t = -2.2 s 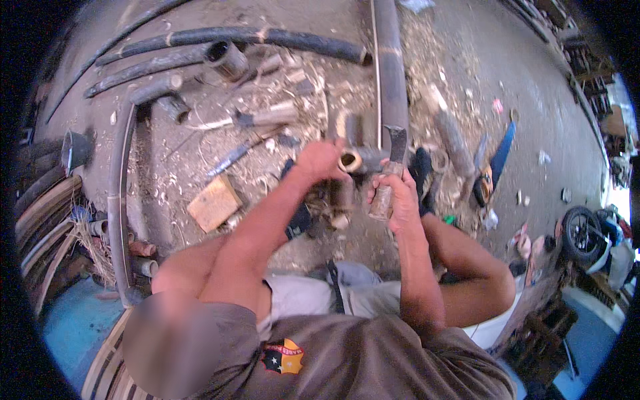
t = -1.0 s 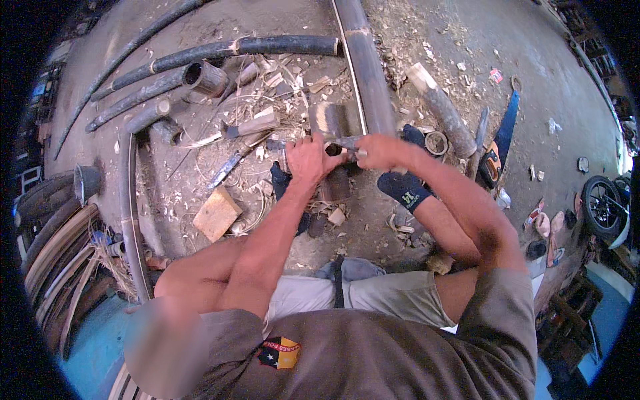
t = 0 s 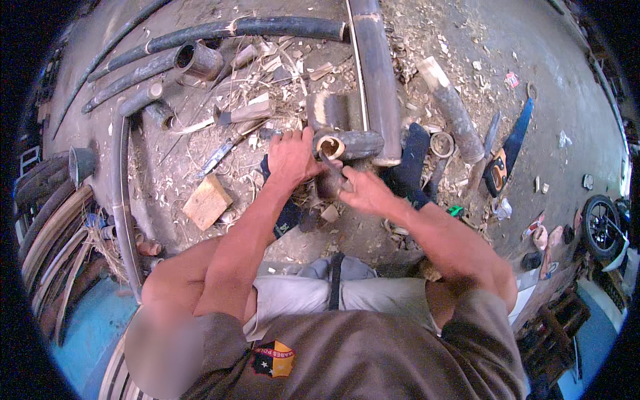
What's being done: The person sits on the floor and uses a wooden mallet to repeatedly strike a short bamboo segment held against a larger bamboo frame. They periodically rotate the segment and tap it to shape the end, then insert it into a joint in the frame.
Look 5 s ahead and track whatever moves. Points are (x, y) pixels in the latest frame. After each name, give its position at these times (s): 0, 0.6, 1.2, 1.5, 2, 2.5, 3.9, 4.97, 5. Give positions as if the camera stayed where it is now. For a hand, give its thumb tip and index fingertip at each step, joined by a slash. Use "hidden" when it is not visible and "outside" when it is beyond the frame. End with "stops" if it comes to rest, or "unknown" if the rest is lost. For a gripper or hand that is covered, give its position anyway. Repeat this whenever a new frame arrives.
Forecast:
carving knife with thick wooden handle: (340, 178) (331, 180) (326, 188) (322, 184) (360, 162) (341, 183) (291, 154) (327, 78) (315, 85)
left hand: (331, 165)/(305, 140) (317, 163)/(311, 133) (316, 157)/(314, 133) (320, 152)/(308, 130) (337, 151)/(310, 137) (334, 155)/(308, 131) (294, 147)/(293, 132) (310, 53)/(341, 75) (294, 67)/(327, 80)
right hand: (340, 192)/(341, 175) (324, 187)/(330, 179) (311, 178)/(315, 180) (312, 161)/(312, 167) (351, 174)/(360, 167) (329, 175)/(331, 179) (303, 122)/(299, 130) (308, 52)/(319, 37) (291, 64)/(300, 52)

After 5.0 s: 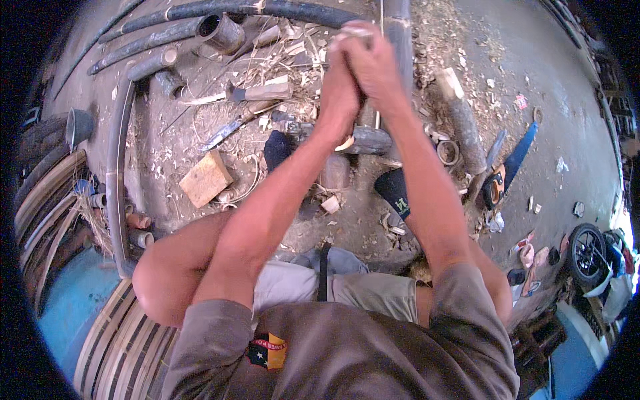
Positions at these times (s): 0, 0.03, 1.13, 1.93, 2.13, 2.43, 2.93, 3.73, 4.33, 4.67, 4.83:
carving knife with thick wooden handle: (353, 68) (340, 73) (364, 90) (310, 100) (295, 108) (308, 103) (380, 124) (366, 98) (329, 93) (357, 90) (335, 89)
left hand: (343, 40)/(364, 68) (324, 51)/(350, 71) (361, 75)/(352, 100) (313, 108)/(315, 113) (289, 114)/(299, 108) (289, 89)/(318, 88) (380, 104)/(365, 124) (371, 81)/(357, 106) (315, 90)/(328, 102) (353, 73)/(347, 102) (327, 82)/(333, 108)
right hand: (341, 39)/(351, 28) (321, 48)/(329, 38) (368, 60)/(371, 60) (284, 90)/(286, 81) (267, 107)/(268, 97) (281, 83)/(281, 75) (395, 99)/(394, 99) (378, 65)/(380, 68) (310, 76)/(312, 67) (359, 57)/(367, 57) (322, 63)/(328, 58)

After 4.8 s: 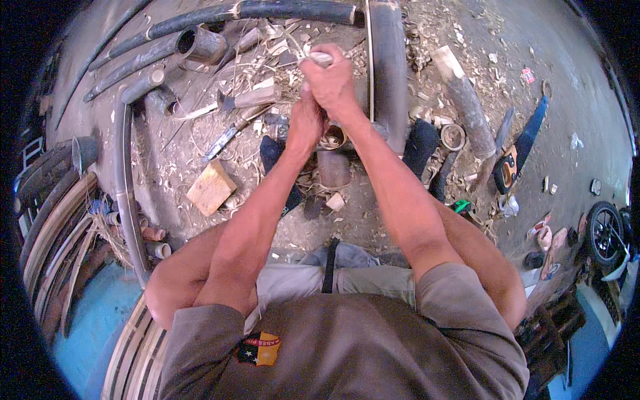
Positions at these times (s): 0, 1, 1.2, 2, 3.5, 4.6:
carving knife with thick wooden handle: (323, 88) (321, 95) (347, 93) (317, 100) (271, 149) (330, 167)
left hand: (312, 82)/(326, 107) (301, 79)/(334, 95) (340, 72)/(357, 102) (304, 92)/(318, 111) (291, 149)/(285, 136) (340, 154)/(320, 119)
right hand: (305, 63)/(312, 56) (285, 76)/(286, 73) (329, 62)/(333, 56) (280, 77)/(281, 71) (247, 155)/(244, 138) (315, 170)/(322, 164)

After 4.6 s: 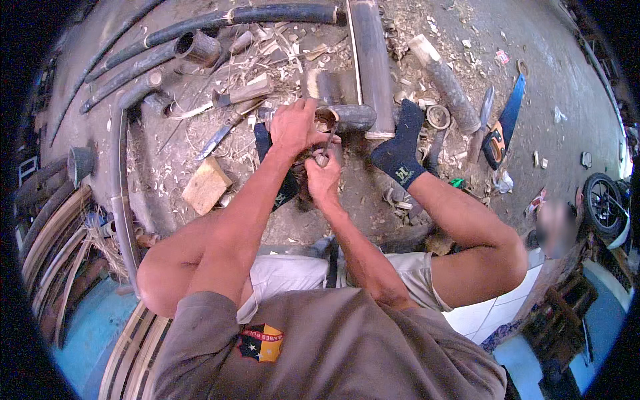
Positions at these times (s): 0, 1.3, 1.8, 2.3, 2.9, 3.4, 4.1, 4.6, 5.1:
carving knife with thick wooden handle: (323, 156) (322, 169) (352, 154) (349, 113) (322, 156) (327, 157) (324, 163) (319, 162) (313, 158)
left hand: (332, 140)/(311, 109) (325, 140)/(313, 108) (335, 130)/(313, 110) (338, 121)/(315, 111) (310, 136)/(300, 111) (311, 139)/(303, 107) (308, 135)/(304, 107) (307, 133)/(304, 110) (307, 128)/(303, 111)
right hand: (309, 159)/(315, 154) (313, 155)/(317, 156) (338, 150)/(341, 151) (355, 132)/(356, 128) (307, 160)/(309, 159) (315, 161)/(323, 158) (307, 156)/(312, 156) (303, 150)/(306, 157) (299, 134)/(302, 142)

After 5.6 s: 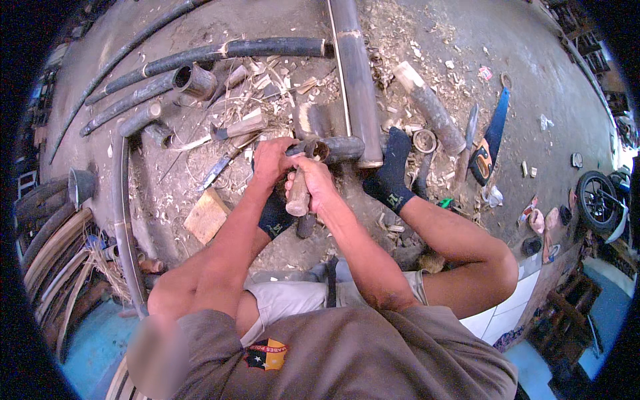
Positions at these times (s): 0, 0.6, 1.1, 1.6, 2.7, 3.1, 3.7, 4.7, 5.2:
carving knife with thick wooden handle: (301, 185) (305, 190) (345, 168) (336, 154) (337, 186) (345, 63) (282, 129) (314, 107) (315, 116)
left hand: (300, 156)/(298, 142) (309, 159)/(296, 140) (324, 155)/(298, 144) (316, 162)/(297, 142) (323, 134)/(312, 118) (328, 50)/(342, 73) (264, 124)/(287, 117) (303, 97)/(323, 115) (298, 101)/(321, 114)
right hand: (297, 154)/(296, 163) (303, 163)/(302, 168) (336, 176)/(345, 176) (336, 167)/(342, 159) (318, 174)/(327, 168) (340, 40)/(351, 36) (252, 122)/(253, 123) (295, 84)/(293, 87) (279, 96)/(283, 97)

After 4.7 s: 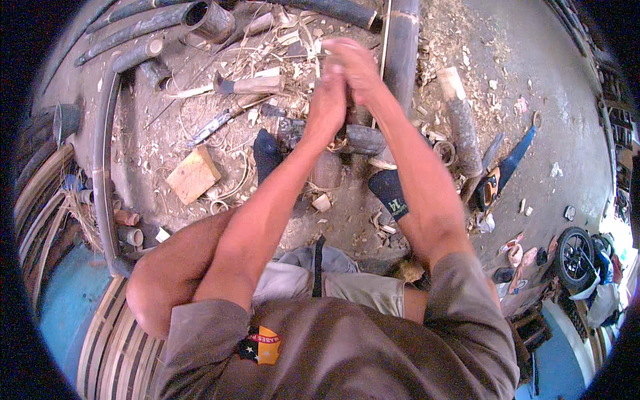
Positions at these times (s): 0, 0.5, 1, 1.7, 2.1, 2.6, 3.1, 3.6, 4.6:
carving knife with thick wooden handle: (342, 85) (341, 95) (370, 106) (380, 144) (327, 85) (282, 115) (364, 92) (309, 96) (383, 134)
left hand: (334, 70)/(348, 94) (327, 74)/(347, 94) (373, 86)/(369, 97) (392, 135)/(386, 115) (317, 79)/(328, 95) (287, 124)/(291, 113) (361, 84)/(349, 93) (311, 92)/(304, 96) (391, 123)/(378, 127)
right hand: (329, 53)/(324, 55) (305, 61)/(309, 62) (366, 61)/(366, 62) (406, 112)/(403, 108) (316, 56)/(324, 50) (254, 110)/(259, 94) (359, 56)/(360, 52) (283, 67)/(279, 69) (409, 108)/(405, 108)

